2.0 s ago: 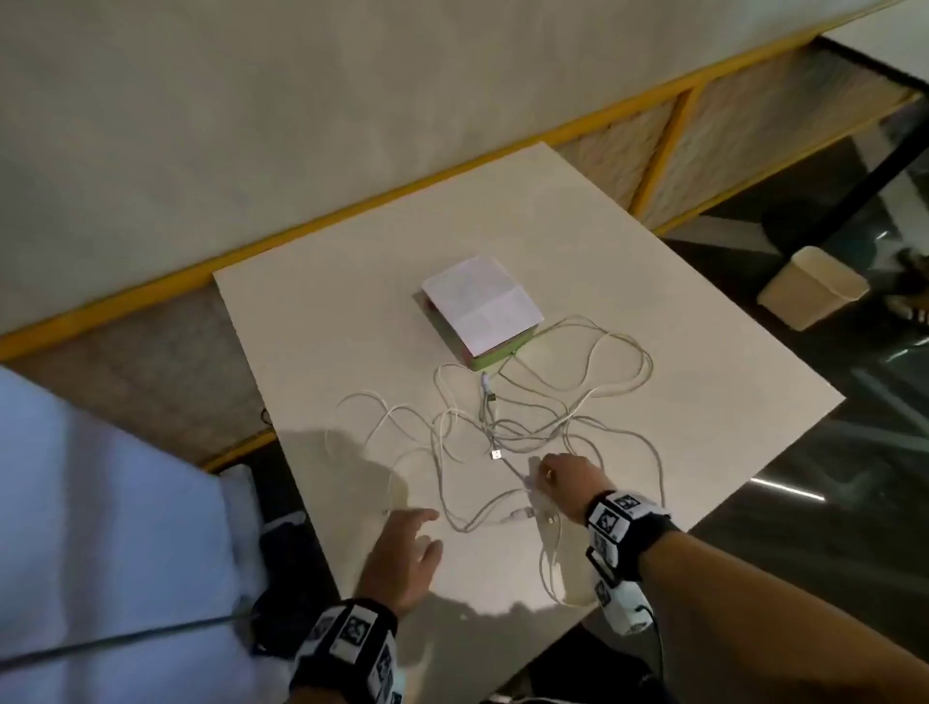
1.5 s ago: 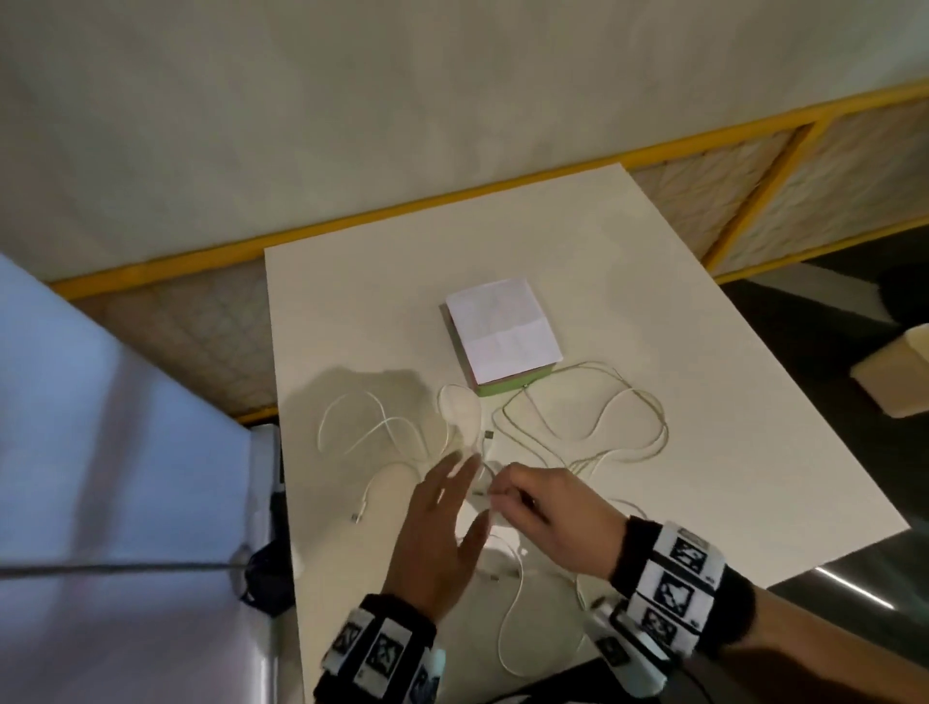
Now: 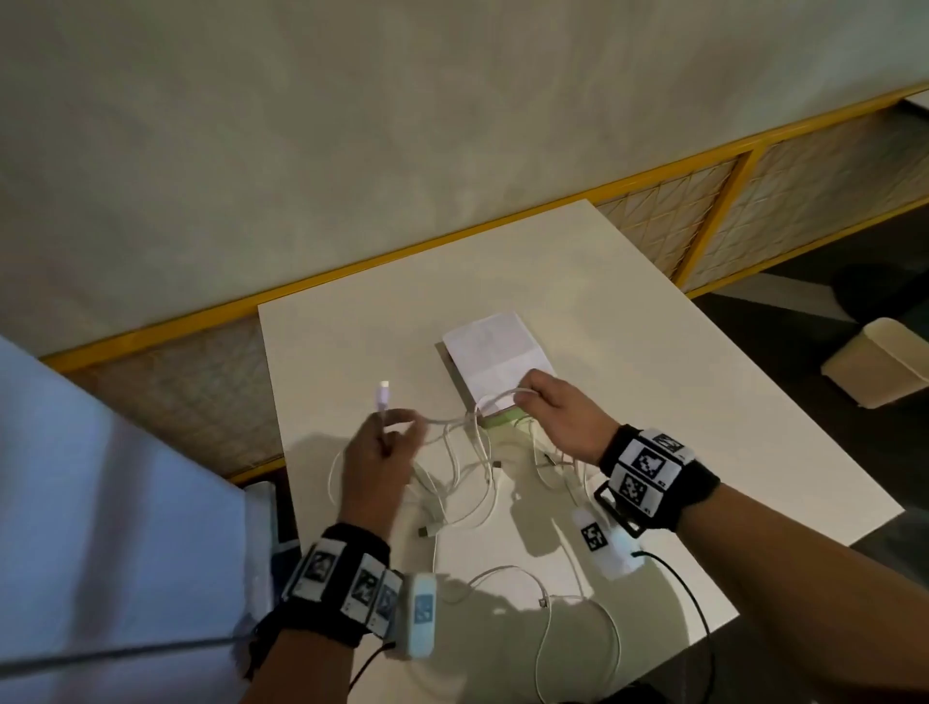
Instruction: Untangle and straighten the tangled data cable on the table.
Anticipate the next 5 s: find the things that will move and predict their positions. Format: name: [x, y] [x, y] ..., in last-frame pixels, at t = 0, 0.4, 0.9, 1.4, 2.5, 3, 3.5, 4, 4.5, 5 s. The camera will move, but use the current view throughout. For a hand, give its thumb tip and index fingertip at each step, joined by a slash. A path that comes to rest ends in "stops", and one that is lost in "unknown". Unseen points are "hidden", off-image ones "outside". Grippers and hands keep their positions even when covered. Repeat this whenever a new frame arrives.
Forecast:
bunch of white data cables: [467, 443] [475, 458] [492, 451] [509, 470] [534, 490] [513, 480] [464, 483] [485, 514] [455, 473] [466, 475]
left hand: [419, 419]/[416, 422] [372, 388]/[400, 408] [372, 425]/[381, 440] [383, 460]/[388, 455] [359, 473]/[370, 491] [494, 397]/[511, 417] [243, 435]/[270, 446] [495, 428]/[495, 430] [248, 395]/[277, 418] [434, 446]/[406, 409]
right hand: [515, 391]/[528, 409] [524, 414]/[531, 424] [592, 352]/[622, 365] [614, 418]/[621, 419] [627, 399]/[628, 400] [504, 384]/[488, 353] [564, 472]/[585, 491] [495, 442]/[480, 428] [567, 424]/[581, 439] [508, 378]/[497, 373]

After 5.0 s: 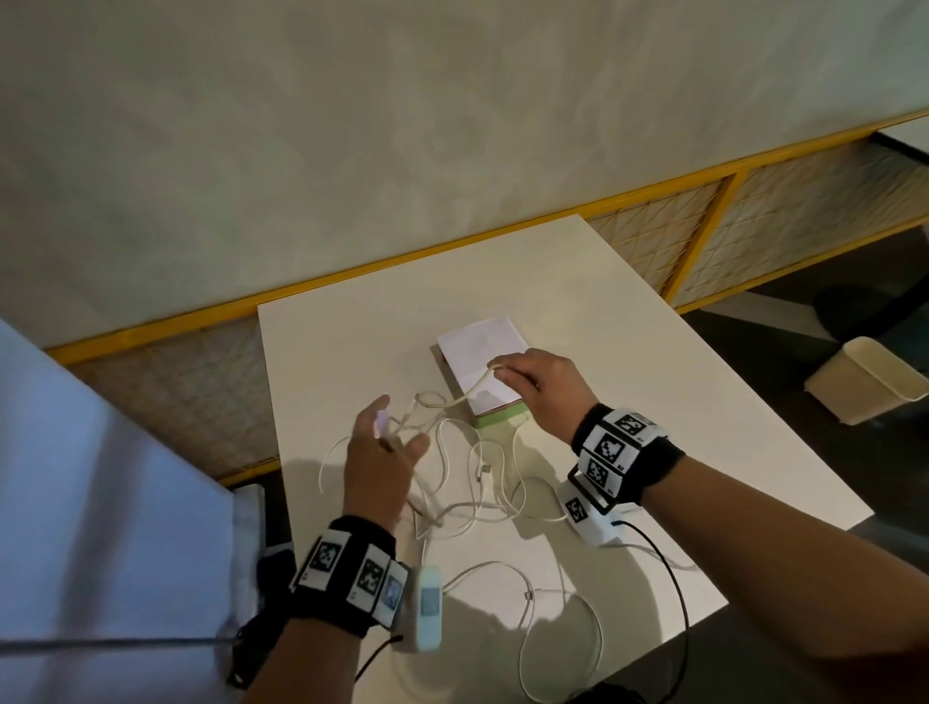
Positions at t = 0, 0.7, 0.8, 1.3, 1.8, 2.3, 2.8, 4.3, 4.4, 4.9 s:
bunch of white data cables: [457, 464] [481, 479] [479, 480] [483, 499] [395, 460] [447, 484] [453, 473] [425, 538] stops
left hand: [427, 436]/[401, 401] [298, 459]/[309, 484] [329, 490]/[327, 505] [268, 442]/[295, 463] [222, 394]/[240, 417] [208, 486]/[212, 523] [144, 470]/[181, 441] [160, 541]/[172, 566] [165, 541]/[176, 566] [181, 541]/[191, 562]
right hand: [499, 372]/[488, 368] [635, 449]/[635, 462] [651, 440]/[648, 453] [648, 455]/[655, 433] [392, 460]/[402, 467] [576, 469]/[615, 475] [599, 442]/[638, 466] [483, 468]/[466, 463] [483, 465]/[467, 464] [495, 463]/[475, 449]

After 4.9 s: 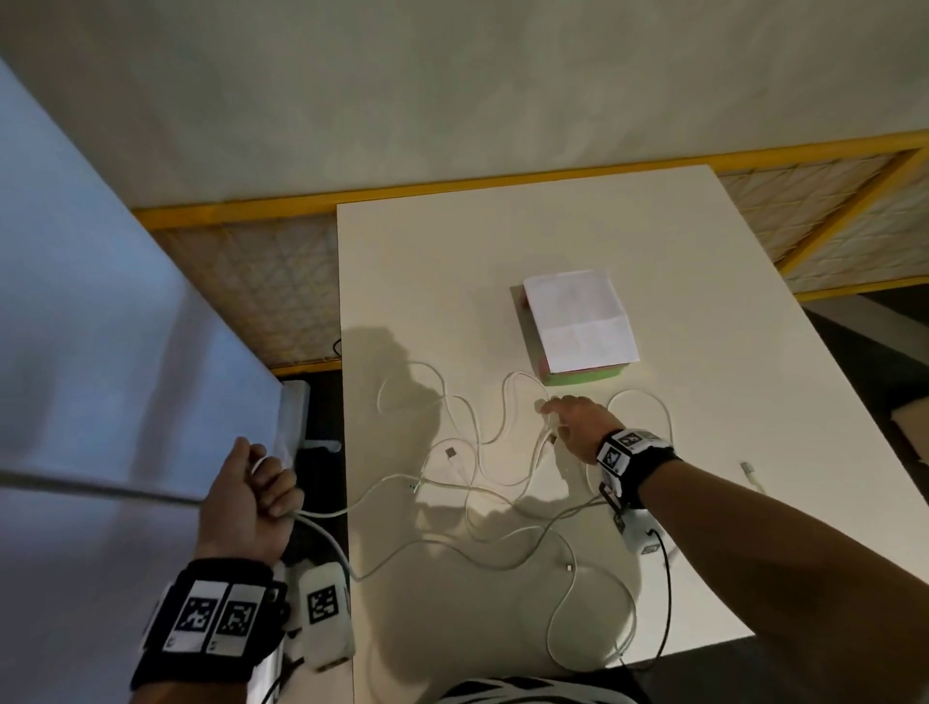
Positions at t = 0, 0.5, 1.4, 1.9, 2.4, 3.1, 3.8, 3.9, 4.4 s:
bunch of white data cables: [479, 486] [480, 487] [493, 439] [469, 399] [489, 412] [514, 455] [555, 450] [558, 450] [550, 476]
left hand: [252, 434]/[260, 458] [258, 440]/[273, 460] [452, 325]/[491, 356] [309, 276]/[331, 318] [136, 346]/[151, 387] [261, 411]/[245, 454] [286, 392]/[268, 434] [280, 392]/[271, 435] [424, 372]/[411, 414]
right hand: [560, 426]/[541, 406] [561, 426]/[552, 414] [485, 388]/[495, 383] [463, 431]/[493, 434] [606, 405]/[626, 415] [628, 445]/[622, 409] [608, 570]/[607, 569] [612, 558]/[614, 565] [610, 425]/[611, 429]

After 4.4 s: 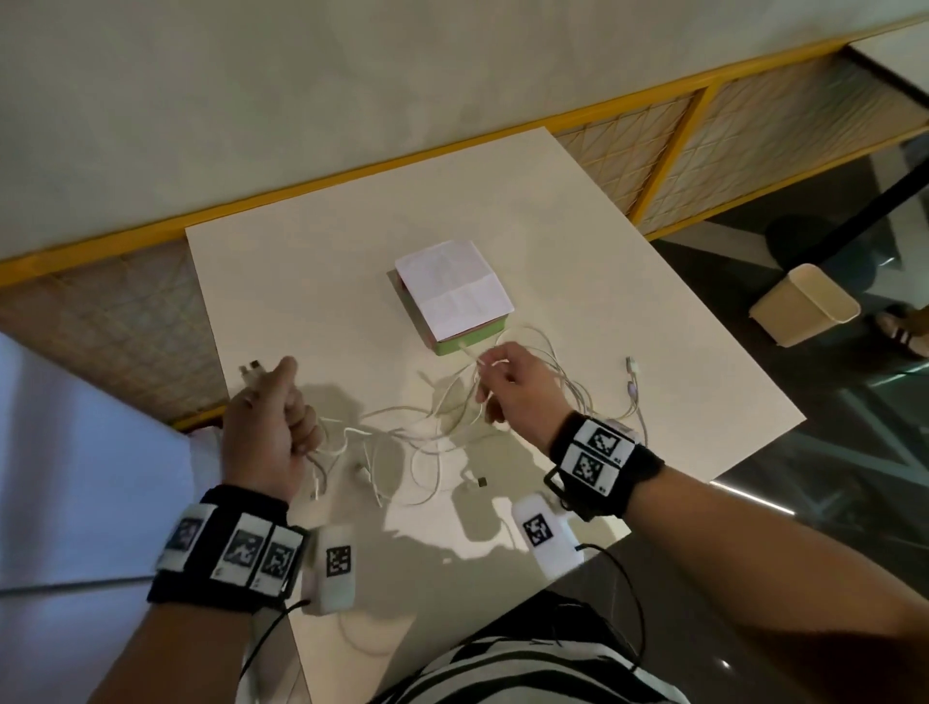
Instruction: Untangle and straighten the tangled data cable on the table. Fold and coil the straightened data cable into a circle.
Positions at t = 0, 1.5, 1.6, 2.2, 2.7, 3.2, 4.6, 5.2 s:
bunch of white data cables: [436, 428] [468, 404] [471, 399] [491, 387] [473, 395] [405, 414] stops
left hand: [289, 364]/[279, 406] [345, 355]/[379, 369] [326, 348]/[369, 364] [246, 297]/[276, 326] [392, 306]/[380, 324] [383, 322]/[366, 346] [378, 329]/[352, 349] [397, 374]/[378, 370]
right hand: [483, 368]/[482, 372] [599, 405]/[604, 405] [597, 404]/[602, 407] [599, 281]/[578, 275] [484, 292]/[482, 303] [371, 356]/[357, 357] [374, 346]/[339, 274] [330, 341]/[304, 324]

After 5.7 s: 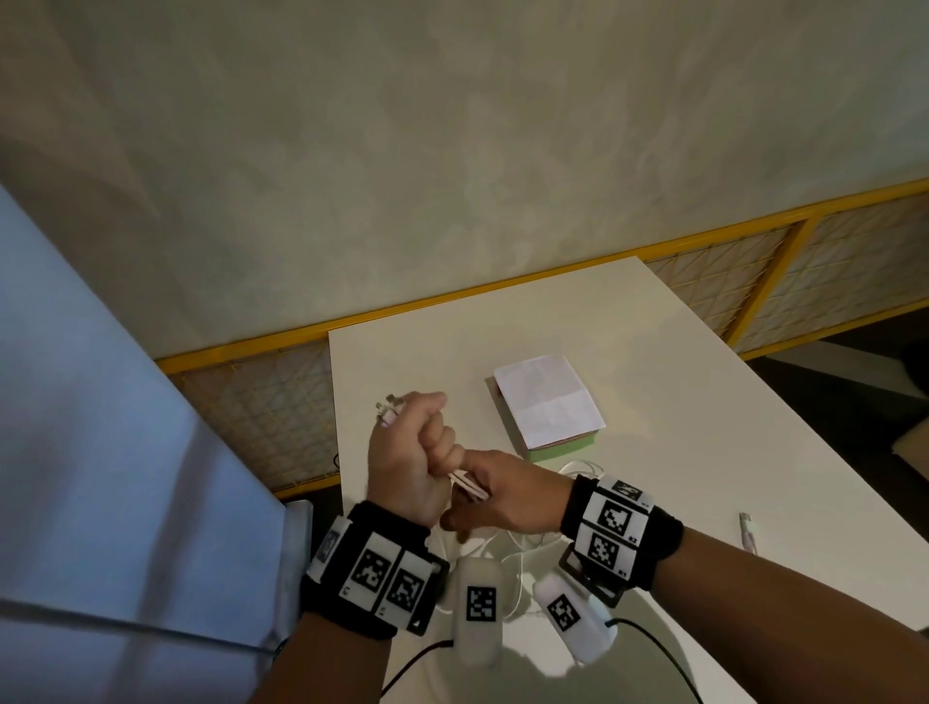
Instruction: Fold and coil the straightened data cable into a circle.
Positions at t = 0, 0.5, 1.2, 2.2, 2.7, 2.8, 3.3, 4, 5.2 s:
bunch of white data cables: [472, 491] [463, 468] [473, 478] [498, 488] [514, 488] [505, 475] [507, 464] [582, 504] [470, 534]
left hand: [441, 400]/[411, 430] [347, 409]/[392, 407] [252, 387]/[276, 427] [539, 502]/[519, 465] [526, 493]/[510, 526] [505, 477]/[488, 512] [443, 450]/[429, 480] [503, 505]/[496, 535] [450, 489]/[459, 482]
right hand: [439, 519]/[432, 497] [463, 478]/[504, 506] [510, 496]/[542, 520] [539, 484]/[548, 497] [532, 488]/[548, 496] [549, 479]/[568, 496] [616, 485]/[638, 482] [730, 516]/[730, 503] [408, 458]/[428, 481]

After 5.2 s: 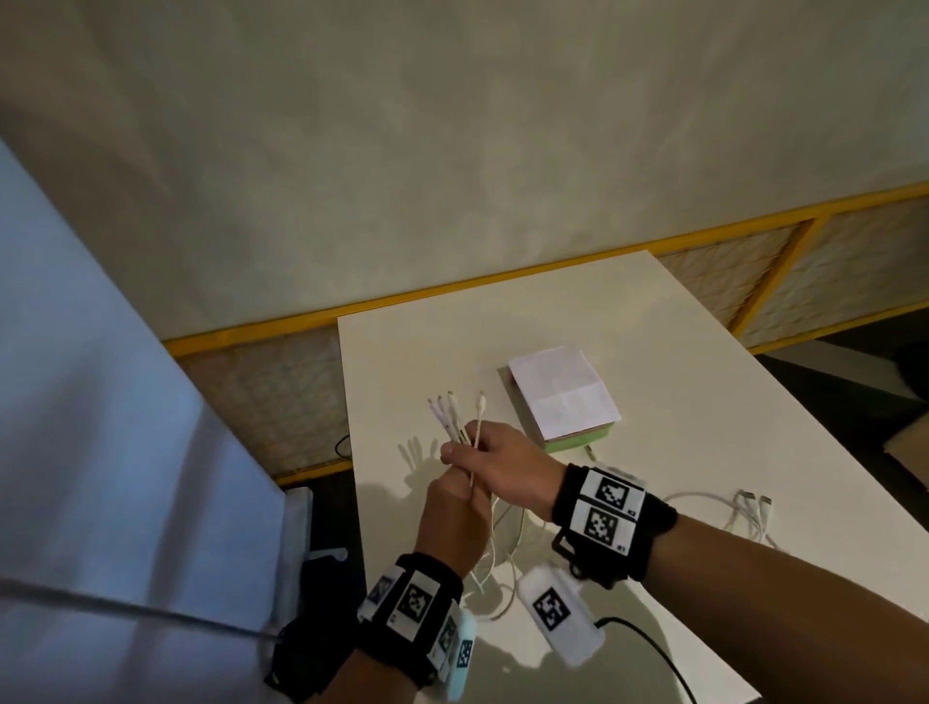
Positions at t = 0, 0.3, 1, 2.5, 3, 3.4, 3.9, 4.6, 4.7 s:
bunch of white data cables: [501, 523] [499, 526] [513, 530] [491, 483] [489, 497] [518, 487] [542, 511] [656, 489] [656, 488]
left hand: [478, 478]/[486, 471] [504, 475]/[504, 454] [439, 402]/[462, 429] [227, 477]/[226, 497] [193, 502]/[183, 528] [269, 484]/[261, 494] [355, 495]/[348, 518] [405, 470]/[410, 491] [413, 470]/[432, 481]
right hand: [440, 445]/[460, 469] [459, 426]/[454, 456] [453, 453]/[477, 483] [671, 465]/[702, 485] [668, 456]/[703, 490] [711, 472]/[724, 466] [744, 522]/[713, 469] [452, 508]/[466, 510] [463, 494]/[478, 500]

